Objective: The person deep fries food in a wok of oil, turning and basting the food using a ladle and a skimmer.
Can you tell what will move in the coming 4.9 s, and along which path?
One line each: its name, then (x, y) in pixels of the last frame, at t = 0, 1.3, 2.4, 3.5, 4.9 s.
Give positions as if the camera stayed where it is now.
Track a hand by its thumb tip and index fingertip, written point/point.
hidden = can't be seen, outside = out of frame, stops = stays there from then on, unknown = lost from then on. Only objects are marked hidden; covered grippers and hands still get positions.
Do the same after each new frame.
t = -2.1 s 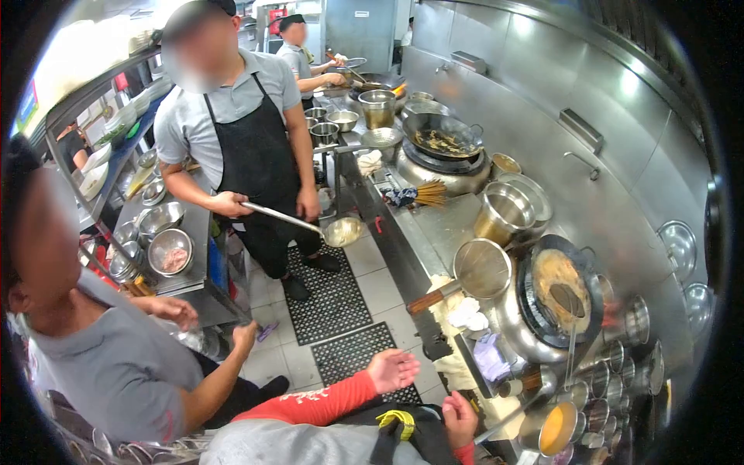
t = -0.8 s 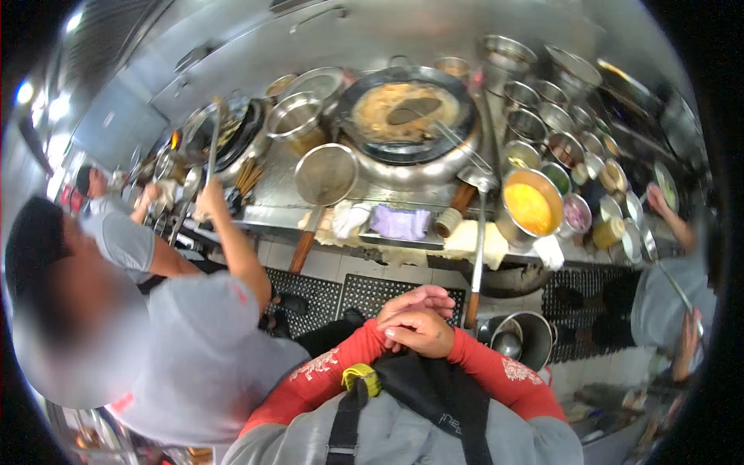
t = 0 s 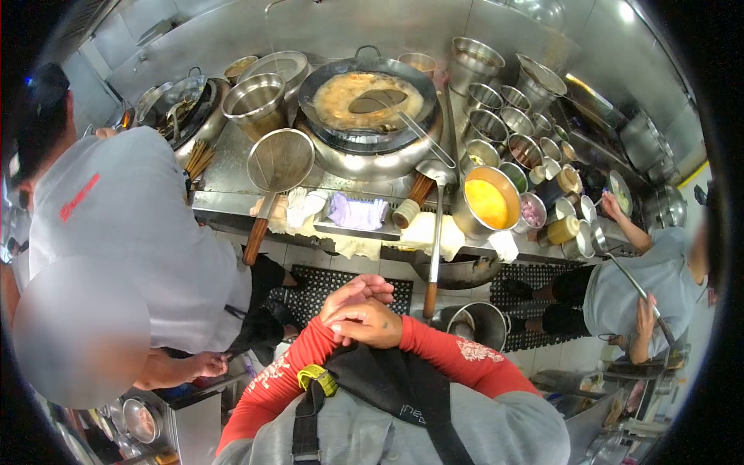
round mesh skimmer with wire handle: (379, 102) (375, 98) (384, 88) (386, 81) (403, 104)
left hand: (358, 281)/(379, 282) (306, 302)/(309, 301) (295, 340)/(297, 340) (301, 303)/(303, 300) (294, 291)/(299, 288)
right hand: (338, 328)/(329, 329) (417, 140)/(419, 136) (437, 120)/(439, 110) (413, 128)/(413, 128) (431, 146)/(429, 140)

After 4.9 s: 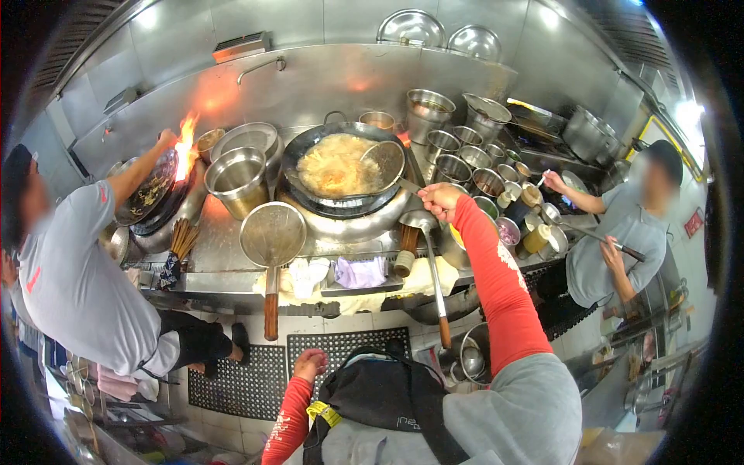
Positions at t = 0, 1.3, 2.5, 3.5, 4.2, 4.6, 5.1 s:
round mesh skimmer with wire handle: (382, 165) (368, 148) (373, 163) (329, 159) (323, 164) (351, 161) (354, 162)
long steel ladle with wooden grip: (434, 273) (434, 273) (434, 273) (415, 214) (402, 205) (425, 207) (411, 201)
golden-brown piece of fried food: (343, 177) (343, 177) (343, 177) (343, 177) (348, 187) (357, 186) (357, 186)
left hand: (320, 356)/(322, 353) (310, 339)/(313, 335) (380, 217)/(392, 222) (305, 216)/(306, 213) (301, 222)/(302, 211) (312, 223)/(315, 211) (318, 224)/(322, 215)
right hand: (425, 200)/(421, 194) (422, 202)/(415, 192) (381, 219)/(383, 210) (440, 287)/(442, 258) (447, 256)/(438, 229) (467, 266)/(459, 237) (455, 257)/(448, 230)

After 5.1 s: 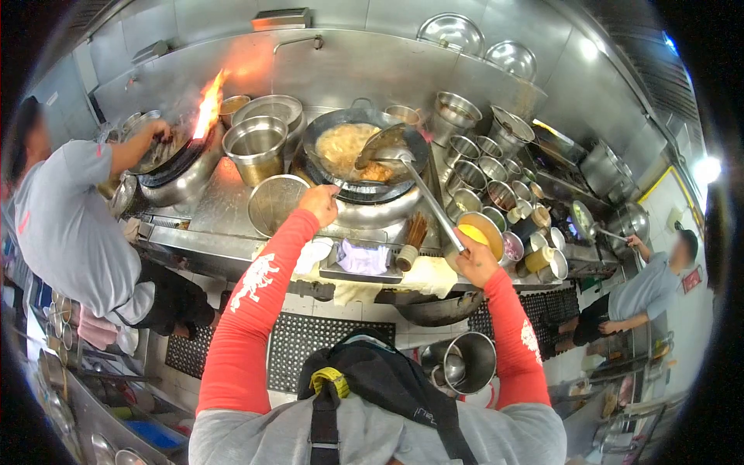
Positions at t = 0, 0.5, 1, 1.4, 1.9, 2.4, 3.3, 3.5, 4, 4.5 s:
round mesh skimmer with wire handle: (379, 146) (389, 142) (384, 142) (376, 141) (362, 140) (357, 138) (354, 139) (359, 143) (364, 133) (367, 137)
long steel ladle with wooden grip: (428, 195) (438, 199) (440, 201) (452, 200) (433, 199) (422, 191) (450, 204) (449, 202) (438, 177) (439, 171)
golden-brown piece of fried food: (375, 172) (381, 173) (384, 173) (384, 173) (384, 171) (384, 170) (388, 160) (394, 159) (397, 159) (400, 161)
left hand: (332, 201)/(337, 192) (338, 199)/(346, 188) (340, 201)/(344, 194) (333, 202)/(340, 194) (324, 198)/(331, 194) (321, 200)/(326, 191) (314, 195)/(316, 187) (319, 198)/(324, 189) (333, 193)/(333, 182) (329, 195)/(334, 185)
right hand: (461, 258)/(458, 230) (474, 262)/(470, 234) (476, 262)/(470, 236) (492, 272)/(486, 245) (472, 259)/(464, 235) (464, 243)/(455, 217) (496, 272)/(490, 244) (491, 263)/(485, 235) (462, 226)/(457, 202) (473, 213)/(461, 191)

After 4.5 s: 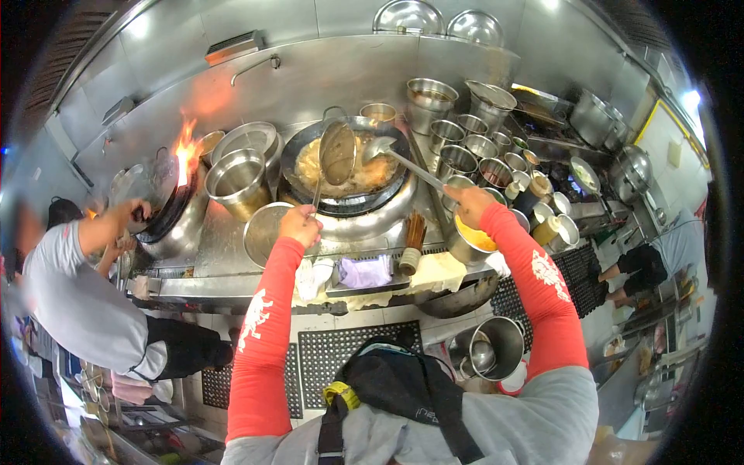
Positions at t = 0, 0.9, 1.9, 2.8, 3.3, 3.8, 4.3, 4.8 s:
round mesh skimmer with wire handle: (337, 153) (356, 154) (372, 153) (372, 151) (334, 124) (314, 138) (325, 157) (325, 163)
long steel ladle with wooden grip: (418, 171) (450, 190) (411, 170) (416, 172) (416, 175) (388, 168) (405, 182) (423, 182)
golden-brown piece of fried food: (374, 172) (371, 178) (384, 155) (386, 156) (371, 168) (371, 168) (365, 180) (358, 178)
left hand: (312, 222)/(315, 210) (322, 205)/(324, 195) (345, 185)/(350, 183) (339, 172)/(342, 179) (310, 165)/(313, 163) (287, 193)/(289, 187) (302, 211)/(305, 204) (299, 213)/(304, 211)
right hand: (463, 207)/(446, 186) (510, 247)/(496, 220) (437, 219)/(434, 196) (432, 220)/(432, 199) (434, 223)/(433, 202) (417, 203)/(406, 186) (449, 215)/(433, 194) (470, 231)/(460, 205)

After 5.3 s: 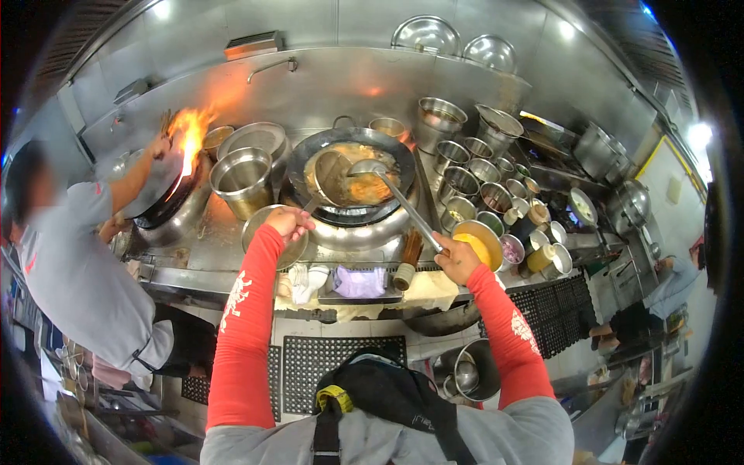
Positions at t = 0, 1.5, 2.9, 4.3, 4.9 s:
round mesh skimmer with wire handle: (332, 178) (359, 162) (316, 146) (239, 169) (239, 169)
long steel ladle with wooden grip: (407, 207) (429, 210) (421, 211) (435, 283) hidden
left hand: (304, 219)/(306, 215) (328, 221)/(332, 214) (287, 219)/(291, 211) (197, 223)/(210, 225) (316, 458)/(317, 462)
right hand: (441, 258)/(437, 234) (466, 259)/(458, 236) (450, 266)/(447, 242) (437, 332)/(444, 314) (394, 328)/(396, 325)

